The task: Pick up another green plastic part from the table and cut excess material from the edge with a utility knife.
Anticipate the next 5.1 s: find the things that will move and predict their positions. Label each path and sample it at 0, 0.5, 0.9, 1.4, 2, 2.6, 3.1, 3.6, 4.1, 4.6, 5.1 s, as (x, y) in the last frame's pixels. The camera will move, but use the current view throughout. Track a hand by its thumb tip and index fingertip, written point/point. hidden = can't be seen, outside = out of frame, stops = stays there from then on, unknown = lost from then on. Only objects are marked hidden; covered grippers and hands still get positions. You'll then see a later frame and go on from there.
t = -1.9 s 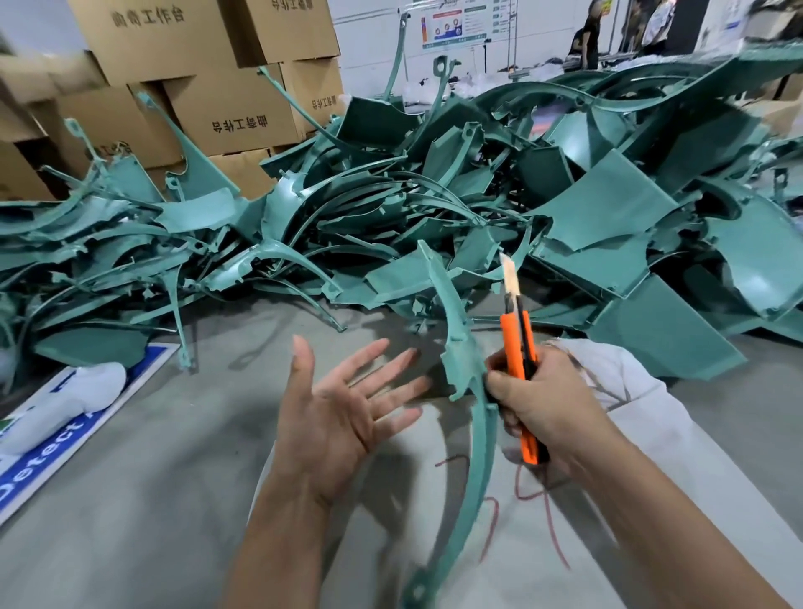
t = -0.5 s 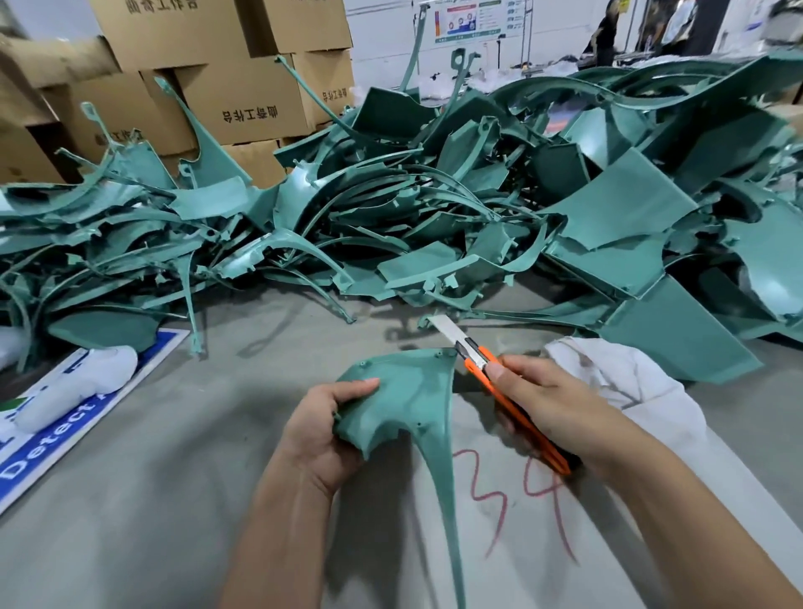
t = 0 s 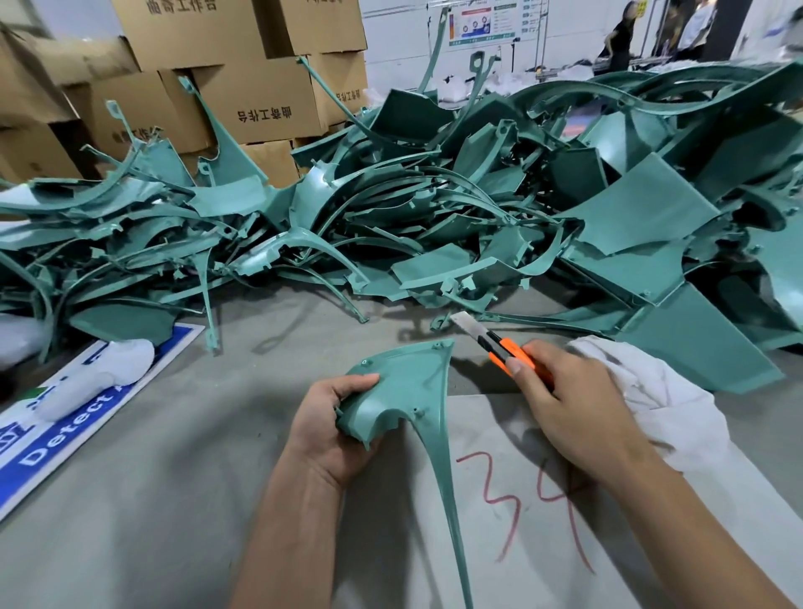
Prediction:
green plastic part with long curved arm: (404, 387) (411, 367) (390, 363) (402, 373) (398, 374) (399, 373) (386, 371) (342, 351) (284, 349) (344, 335) (327, 345)
orange utility knife: (517, 359) (500, 356) (487, 378) (492, 387) (492, 379) (533, 351) (480, 384) (477, 394) (483, 391) (519, 352) (522, 410)
left hand: (383, 386)/(404, 376) (394, 376)/(407, 365) (376, 373)/(387, 363) (387, 379)/(404, 369) (384, 379)/(399, 370) (389, 378)/(396, 372) (371, 374)/(385, 364) (331, 366)/(338, 357) (271, 369)/(281, 354) (334, 349)/(330, 334) (282, 360)/(323, 288)
right hand: (511, 359)/(525, 383) (494, 361)/(495, 375) (476, 375)/(487, 400) (479, 381)/(502, 420) (483, 371)/(507, 397) (517, 339)/(535, 379) (464, 387)/(475, 401) (465, 396)/(456, 402) (474, 388)/(464, 389) (473, 375)/(496, 313) (495, 405)/(456, 368)

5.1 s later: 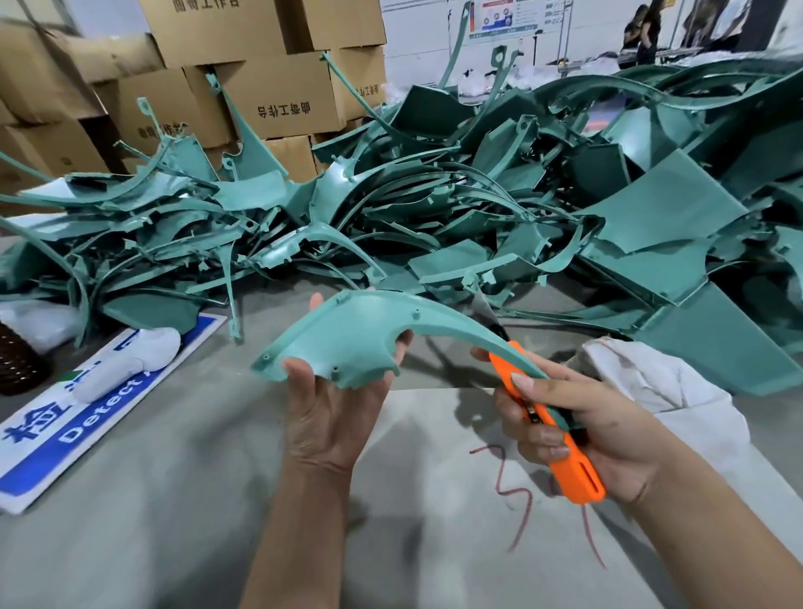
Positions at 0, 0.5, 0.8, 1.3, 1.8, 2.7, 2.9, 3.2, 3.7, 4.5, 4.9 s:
green plastic part with long curved arm: (348, 335) (373, 345) (342, 322) (378, 321) (397, 322) (378, 325) (379, 325) (367, 323) (419, 326) (430, 331) (433, 333)
orange utility knife: (537, 404) (579, 374) (596, 346) (524, 341) (543, 334) (644, 314) (647, 314) (662, 315) (516, 340) (527, 337) (523, 337)
left hand: (306, 347)/(343, 280) (382, 344)/(350, 332) (342, 325)/(329, 306) (403, 345)/(389, 309) (417, 346)/(408, 302) (383, 351)/(373, 312) (384, 352)/(372, 312) (374, 347)/(359, 312) (432, 357)/(433, 328) (445, 355)/(442, 325) (455, 357)/(450, 323)
right hand: (510, 398)/(472, 362) (578, 316)/(531, 340) (596, 312)/(583, 288) (513, 346)/(516, 359) (524, 347)/(522, 345) (620, 317)/(625, 292) (631, 316)/(629, 304) (645, 311)/(638, 306) (501, 356)/(500, 360) (512, 351)/(517, 357) (508, 347)/(512, 358)

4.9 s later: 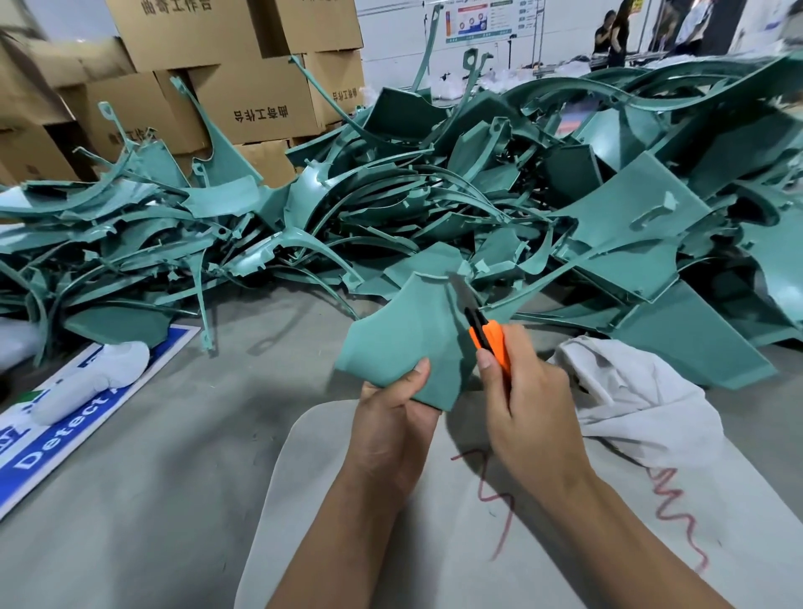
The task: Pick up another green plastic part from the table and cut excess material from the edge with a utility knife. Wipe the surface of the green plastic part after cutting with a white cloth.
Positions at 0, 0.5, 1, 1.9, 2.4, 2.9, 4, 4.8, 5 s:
green plastic part with long curved arm: (410, 339) (415, 343) (325, 319) (449, 336) (473, 351) (475, 351) (408, 324) (434, 306) (454, 330)
orange utility knife: (491, 344) (485, 349) (478, 395) (502, 457) stops
white cloth: (637, 399) (637, 399) (637, 399) (525, 351) (558, 354) (553, 386) (478, 400) (510, 382) (547, 358)
left hand: (432, 363)/(428, 327) (438, 363)/(430, 334) (334, 345)/(333, 316) (453, 353)/(443, 301) (477, 365)/(488, 322) (477, 364)/(486, 323) (395, 332)/(355, 319) (408, 335)/(394, 313) (400, 324)/(430, 319)
right hand: (485, 351)/(489, 361) (477, 354)/(476, 370) (462, 383)/(482, 402) (522, 356)/(510, 343) (580, 317)/(523, 304) (539, 322)/(509, 321) (479, 350)/(476, 384) (483, 345)/(479, 349) (513, 345)/(518, 357)

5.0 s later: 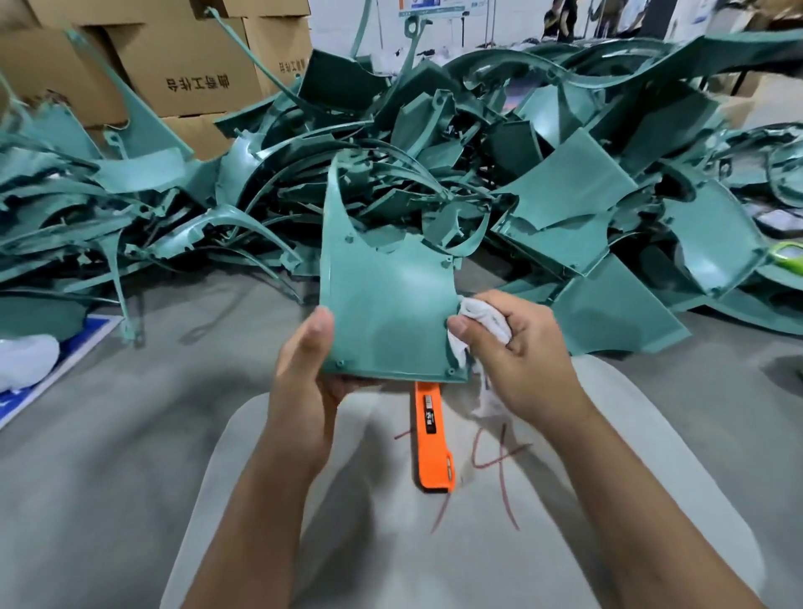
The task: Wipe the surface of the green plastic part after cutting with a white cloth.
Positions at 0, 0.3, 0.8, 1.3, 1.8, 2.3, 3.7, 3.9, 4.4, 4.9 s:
green plastic part with long curved arm: (389, 308) (365, 323) (366, 323) (401, 295) (465, 384) (404, 391) (277, 337) (292, 324) (313, 322) (254, 341)
white cloth: (481, 333) (464, 318) (463, 338) (457, 356) (468, 330) (466, 355) (447, 372) (495, 436) (448, 455) (449, 401)
left hand: (328, 303)/(366, 297) (361, 326)/(356, 302) (350, 326)/(340, 304) (393, 330)/(392, 304) (304, 302)/(415, 348) (365, 365)/(365, 362) (250, 361)/(251, 345) (266, 350)/(267, 335) (282, 340)/(282, 324) (231, 365)/(235, 345)
right hand: (451, 321)/(456, 333) (446, 302)/(445, 319) (457, 303)/(450, 318) (449, 307)/(434, 300) (440, 340)/(437, 352) (428, 350)/(436, 362) (433, 355)/(432, 381) (448, 380)/(445, 398) (394, 373)/(381, 391) (469, 358)/(444, 359)

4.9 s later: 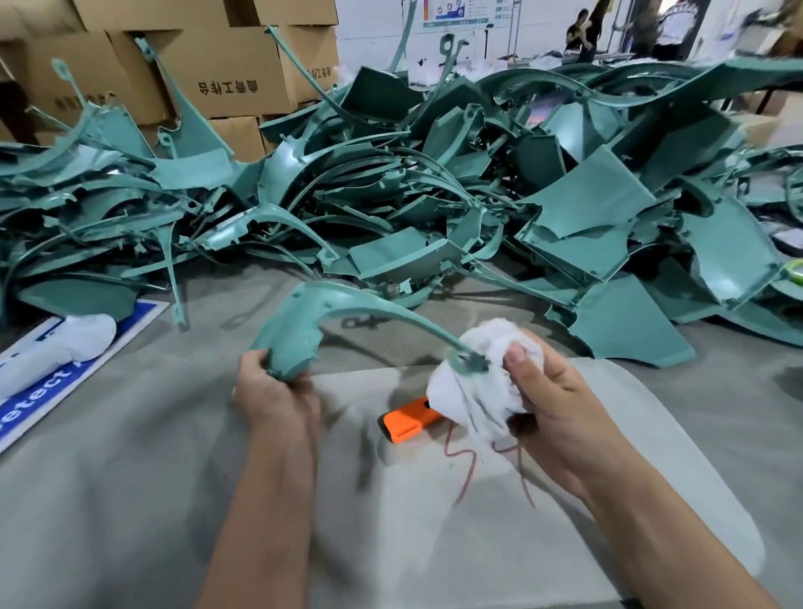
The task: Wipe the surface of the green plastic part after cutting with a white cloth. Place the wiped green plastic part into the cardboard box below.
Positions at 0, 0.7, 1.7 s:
green plastic part with long curved arm: (296, 326) (234, 325) hidden
white cloth: (483, 379) (560, 384) hidden
left hand: (275, 347)/(279, 330) (223, 349)/(195, 342) unknown
right hand: (500, 345)/(476, 346) (542, 334)/(546, 335) unknown

